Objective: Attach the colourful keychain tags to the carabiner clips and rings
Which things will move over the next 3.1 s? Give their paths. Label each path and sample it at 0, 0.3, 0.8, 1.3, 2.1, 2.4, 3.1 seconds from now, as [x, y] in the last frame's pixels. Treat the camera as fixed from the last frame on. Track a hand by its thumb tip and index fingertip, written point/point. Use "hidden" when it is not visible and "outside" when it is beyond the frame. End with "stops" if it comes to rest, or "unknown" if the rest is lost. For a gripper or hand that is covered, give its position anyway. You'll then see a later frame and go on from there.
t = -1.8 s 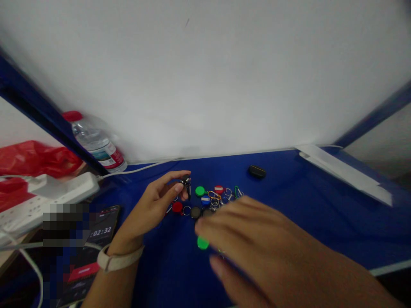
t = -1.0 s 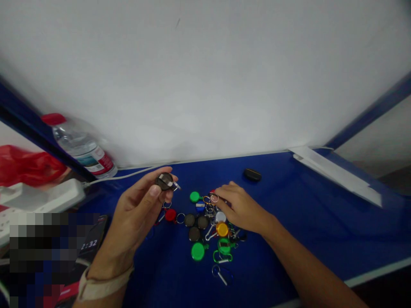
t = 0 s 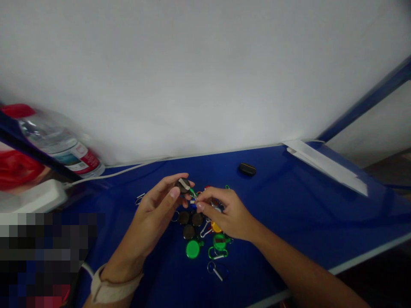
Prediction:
black retractable keychain reel: [183, 185] [182, 184] [191, 195] [191, 192] [193, 194] [193, 195] [195, 201]
left hand: [182, 189]/[188, 177] [181, 187]/[187, 176] [188, 195]/[199, 184] [186, 192]/[197, 182] [188, 197]/[198, 185] [189, 197]/[199, 186] [201, 206]/[202, 194]
right hand: [198, 205]/[196, 209] [198, 204]/[196, 208] [198, 196]/[196, 202] [200, 202]/[200, 208] [205, 195]/[211, 211] [203, 201]/[203, 203] [206, 209]/[213, 217]

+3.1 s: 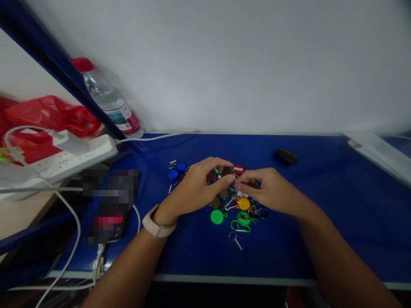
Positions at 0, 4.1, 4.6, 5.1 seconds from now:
black retractable keychain reel: [227, 174] [239, 190] stops
right hand: [236, 184]/[241, 193] [243, 169]/[240, 172] [242, 170]/[239, 173] [240, 170]/[237, 173]

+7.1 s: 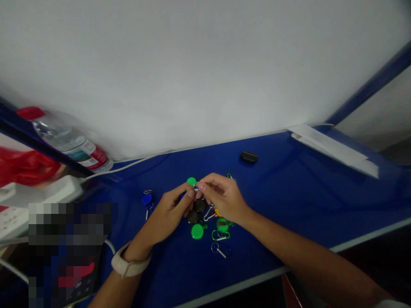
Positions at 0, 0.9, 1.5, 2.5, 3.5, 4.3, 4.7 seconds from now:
blue retractable keychain reel: [194, 192] [188, 200] [187, 199] [195, 197] [197, 193] [200, 187] [219, 164]
left hand: [195, 190]/[194, 205] [201, 195]/[198, 211] [201, 195]/[199, 209] [199, 203]/[200, 192] [189, 193]/[194, 190] [191, 195]/[197, 193] [194, 202]/[202, 199]
right hand: [199, 186]/[197, 191] [195, 188]/[205, 199] [202, 183]/[209, 191] [192, 208]/[196, 192] [196, 200]/[194, 190] [197, 189]/[196, 185] [217, 163]/[216, 162]

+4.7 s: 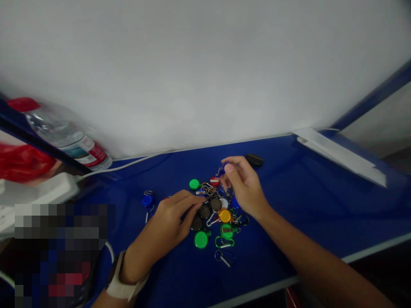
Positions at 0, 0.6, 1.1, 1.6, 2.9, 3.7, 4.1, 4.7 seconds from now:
blue retractable keychain reel: [226, 167] [202, 197] stops
blue retractable keychain reel: [148, 201] [148, 201] [148, 201] [189, 202] [195, 200] [198, 199] [199, 198] hidden
left hand: [199, 206]/[207, 203] [193, 203]/[200, 202] [155, 198]/[151, 193] [193, 209]/[197, 192] [198, 202]/[199, 206] [199, 205]/[201, 205] [200, 207]/[203, 208] [189, 190]/[192, 198]
right hand: [225, 166]/[223, 165] [205, 188]/[205, 189] [207, 187]/[208, 194] [199, 203]/[195, 194] [202, 197]/[202, 202] [204, 192]/[202, 200] [204, 195]/[203, 202] [209, 193]/[206, 196]

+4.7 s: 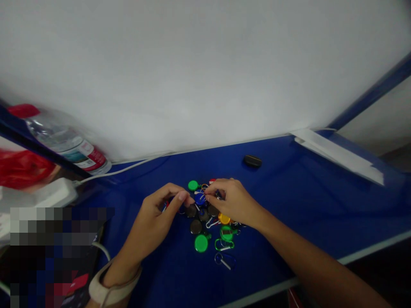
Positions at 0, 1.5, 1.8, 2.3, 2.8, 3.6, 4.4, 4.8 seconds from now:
blue retractable keychain reel: hidden [200, 205] [191, 199] [176, 190] [194, 199] [195, 196] [195, 197] [199, 197]
left hand: [188, 192]/[191, 201] [204, 215]/[208, 197] [199, 205]/[189, 196] [179, 194]/[178, 185] [195, 202]/[200, 196] [189, 199]/[196, 194] [188, 200]/[196, 188] [189, 208]/[199, 195]
right hand: [208, 196]/[206, 199] [204, 190]/[203, 193] [205, 200]/[204, 202] [205, 194]/[200, 193] [202, 196]/[198, 194] [206, 189]/[196, 186] [203, 193]/[198, 197] [201, 194]/[196, 198]

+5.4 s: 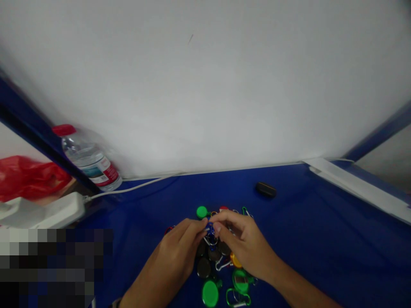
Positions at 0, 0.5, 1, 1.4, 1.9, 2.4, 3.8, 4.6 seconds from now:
left hand: [202, 237]/[212, 228] [202, 235]/[211, 231] [183, 218]/[186, 216] [185, 227]/[188, 224] [210, 249]/[213, 229] [206, 248]/[210, 229] [189, 239]/[189, 237] [207, 230]/[198, 236]
right hand: [213, 223]/[207, 229] [215, 223]/[210, 227] [218, 219]/[212, 221] [223, 214]/[217, 215] [229, 224]/[232, 228] [244, 236]/[249, 235] [210, 241]/[209, 240] [207, 243]/[212, 241]

